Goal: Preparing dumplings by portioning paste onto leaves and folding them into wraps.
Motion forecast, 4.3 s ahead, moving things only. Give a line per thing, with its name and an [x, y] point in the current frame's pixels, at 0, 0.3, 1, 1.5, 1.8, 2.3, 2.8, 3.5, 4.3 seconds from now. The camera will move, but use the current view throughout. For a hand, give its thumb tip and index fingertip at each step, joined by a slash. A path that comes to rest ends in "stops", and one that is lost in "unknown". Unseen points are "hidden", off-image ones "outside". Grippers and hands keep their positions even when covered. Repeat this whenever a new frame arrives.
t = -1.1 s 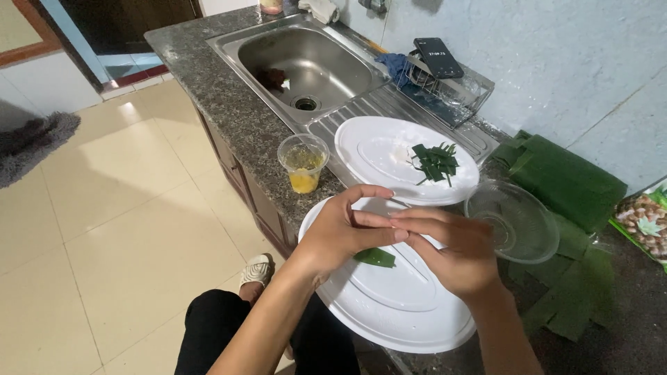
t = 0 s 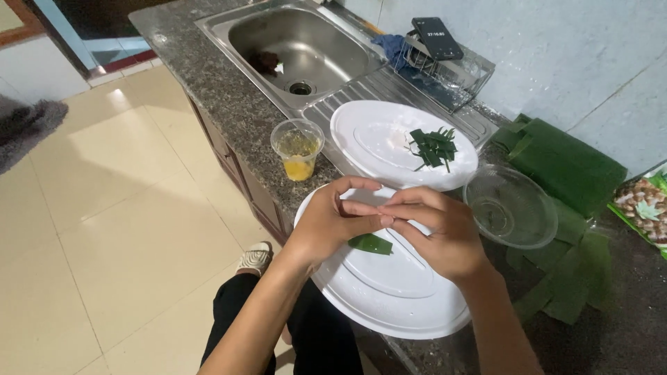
small white dough piece: [384, 211] [393, 219] [372, 237] [370, 237] [368, 246] stops
left hand: [392, 223]/[381, 190] [361, 245]/[354, 229] [368, 242]/[363, 231] [365, 247]/[362, 232] [365, 263]/[355, 233] [361, 268]/[357, 238] [360, 269]/[358, 238] [361, 258]/[359, 245] [356, 254]/[357, 248]
right hand: [390, 221]/[384, 210] [399, 223]/[390, 211] [380, 245]/[369, 234] [377, 244]/[366, 235] [379, 250]/[369, 244] [373, 252]/[367, 253] [379, 245]/[373, 240] [390, 235]/[373, 218] [400, 256]/[374, 249]

